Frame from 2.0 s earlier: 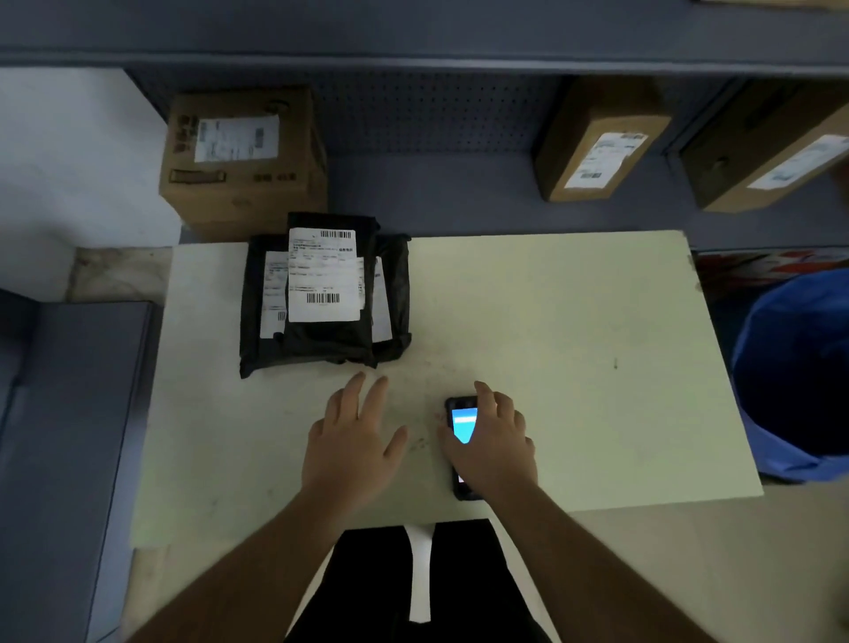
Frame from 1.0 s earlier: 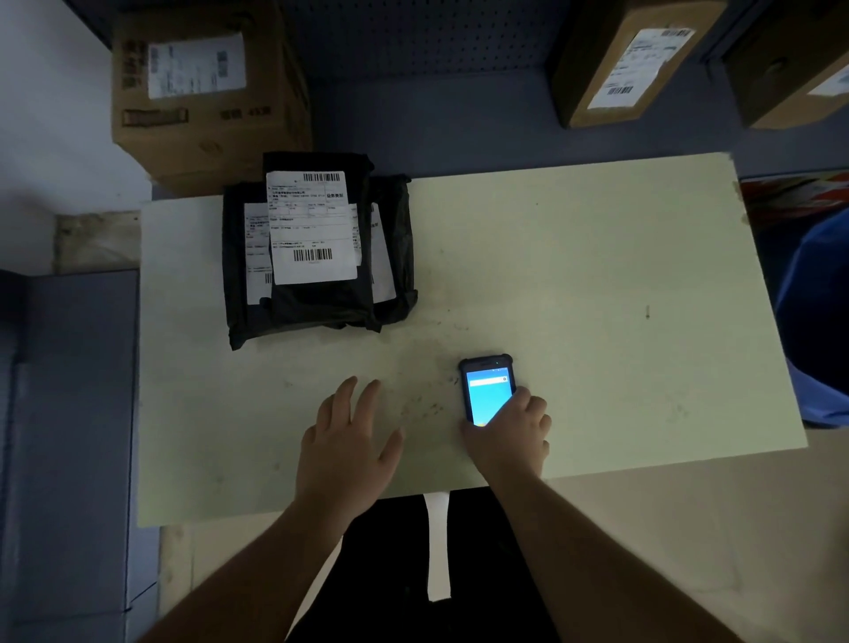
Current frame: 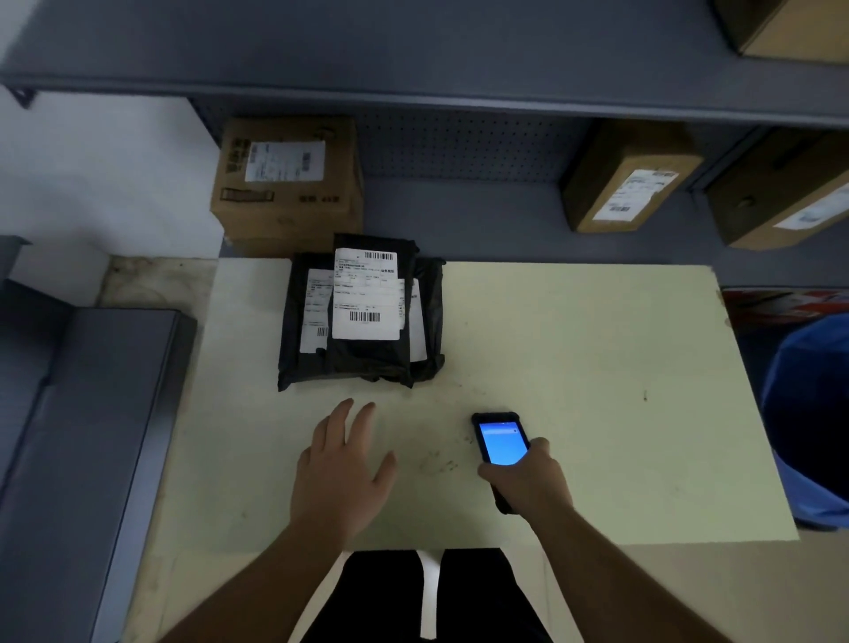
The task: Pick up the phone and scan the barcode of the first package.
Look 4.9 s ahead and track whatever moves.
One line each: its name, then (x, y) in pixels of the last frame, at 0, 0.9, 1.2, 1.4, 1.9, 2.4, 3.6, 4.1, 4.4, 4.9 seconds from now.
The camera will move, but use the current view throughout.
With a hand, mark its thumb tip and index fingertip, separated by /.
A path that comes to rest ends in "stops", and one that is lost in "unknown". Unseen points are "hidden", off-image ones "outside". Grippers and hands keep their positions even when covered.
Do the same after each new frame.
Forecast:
black handheld phone scanner: (505, 456) (474, 419) (484, 426) (494, 425) (510, 430) (516, 418) (518, 440) (505, 453) (516, 449) (607, 430)
black labelled mailer bag: (370, 306) (370, 304) (369, 303) (371, 304) (379, 302) (387, 300) (419, 346) (419, 352) (421, 353) (474, 359)
left hand: (391, 447)/(369, 398) (356, 337)/(323, 328) (387, 337)/(335, 334) (393, 340)/(331, 340) (397, 343)/(343, 339) (393, 345)/(374, 334) (427, 405)/(393, 372) (423, 413)/(393, 380) (425, 413)/(396, 383) (476, 414)/(469, 396)
right hand: (488, 473)/(520, 458) (464, 451)/(495, 417) (473, 458)/(503, 429) (480, 459)/(510, 432) (490, 465)/(519, 436) (492, 455)/(522, 417) (481, 461)/(512, 432) (472, 472)/(505, 440) (479, 465)/(512, 437) (547, 449)/(573, 429)

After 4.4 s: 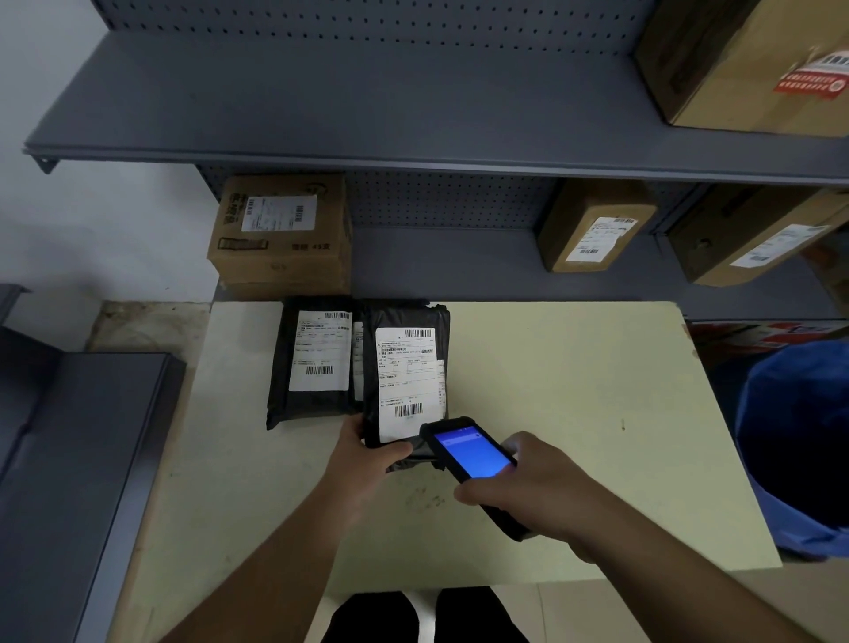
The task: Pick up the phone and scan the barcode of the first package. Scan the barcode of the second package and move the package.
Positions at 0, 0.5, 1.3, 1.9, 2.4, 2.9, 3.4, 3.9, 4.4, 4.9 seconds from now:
black handheld phone scanner: (483, 468) (540, 458) (661, 460) (695, 456) (702, 463) (640, 445) (544, 444) (446, 439) (421, 441) (432, 440)
black labelled mailer bag: (406, 390) (457, 395) (531, 376) (586, 350) (608, 349) stops
left hand: (410, 447)/(383, 419) (460, 448)/(453, 430) (541, 417)/(520, 407) (596, 385)/(571, 375) (614, 384)/(597, 376) (564, 381)/(524, 376) (471, 369)/(440, 354) (332, 373)/(301, 365) (334, 384)/(278, 378) (348, 389)/(293, 390)
right hand: (458, 493)/(489, 466) (521, 476)/(547, 458) (642, 464)/(661, 453) (682, 456)/(705, 448) (692, 460)/(708, 454) (629, 453)/(647, 439) (526, 460)/(553, 445) (422, 458)/(457, 431) (397, 458)/(432, 435) (410, 452)/(444, 431)

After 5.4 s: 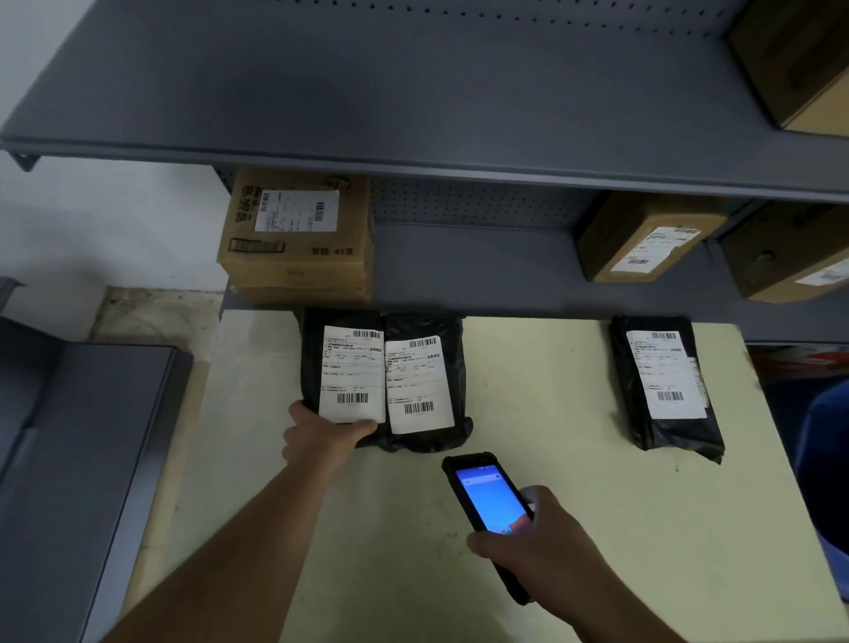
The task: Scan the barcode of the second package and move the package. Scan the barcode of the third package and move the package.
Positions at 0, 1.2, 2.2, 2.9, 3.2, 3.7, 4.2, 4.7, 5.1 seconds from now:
black handheld phone scanner: (497, 514) (477, 488) (485, 499) (559, 498) (619, 499) (701, 505) (760, 520) (778, 527) (740, 516)
black labelled mailer bag: (345, 378) (359, 354) (386, 365) (443, 366) (495, 371) (535, 382) (564, 377) (590, 378) (593, 383)
left hand: (378, 423)/(312, 409) (366, 432)/(352, 405) (394, 446)/(361, 416) (461, 433)/(433, 414) (506, 434)/(491, 423) (553, 433)/(536, 425) (577, 422)/(539, 402) (606, 424)/(578, 405) (576, 412)/(545, 390)
right hand: (474, 536)/(510, 499) (447, 518)/(490, 483) (457, 531)/(493, 496) (539, 522)/(565, 497) (600, 521)/(621, 497) (684, 523)/(700, 502) (745, 534)/(766, 517) (768, 539)/(782, 521) (727, 530)/(748, 510)

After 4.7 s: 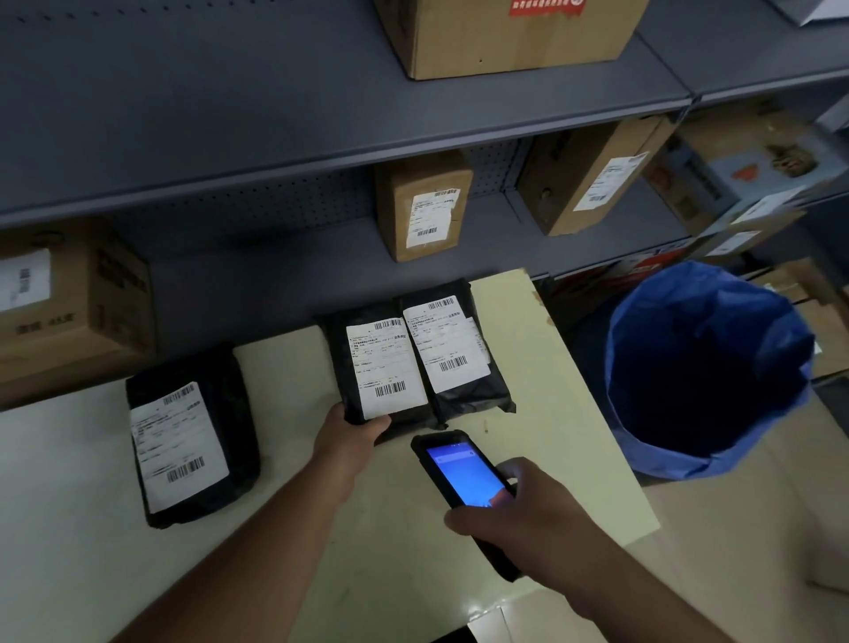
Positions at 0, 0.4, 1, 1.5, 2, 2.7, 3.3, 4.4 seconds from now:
black handheld phone scanner: (474, 492) (422, 501) (253, 564) (218, 587) (261, 572) (284, 559) (257, 540) (224, 562)
black labelled mailer bag: (190, 437) (190, 437) (190, 437) (196, 436) (196, 433) (202, 431) (205, 427) (172, 436)
left hand: (388, 416)/(366, 404) (347, 417)/(323, 401) (175, 474)/(133, 459) (208, 475)/(166, 484) (229, 468)/(166, 488) (219, 481)/(209, 470) (213, 499)/(190, 470) (201, 503)/(178, 476)
right hand: (453, 513)/(487, 480) (400, 525)/(438, 488) (217, 605)/(274, 548) (176, 630)/(246, 558) (225, 610)/(284, 548) (255, 597)/(302, 544) (218, 585)/(282, 526) (183, 608)/(251, 553)

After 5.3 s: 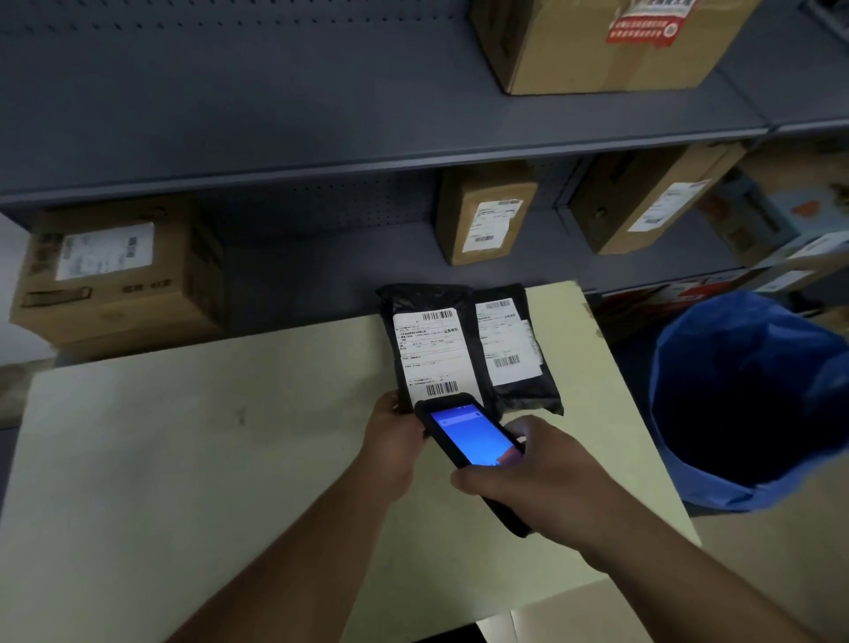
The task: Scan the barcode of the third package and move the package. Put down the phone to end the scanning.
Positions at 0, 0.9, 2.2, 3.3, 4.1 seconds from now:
black handheld phone scanner: (482, 453) (559, 456) (343, 497) (346, 561) (338, 563)
black labelled mailer bag: (432, 353) (484, 343) (480, 349) stops
left hand: (442, 414)/(438, 390) (499, 386)/(483, 375) (281, 470)/(257, 448) (250, 542)/(235, 517) (248, 553)/(232, 524)
right hand: (460, 473)/(498, 454) (542, 470)/(570, 455) (318, 527)/(364, 497) (319, 578)/(372, 548) (308, 564)/(371, 522)

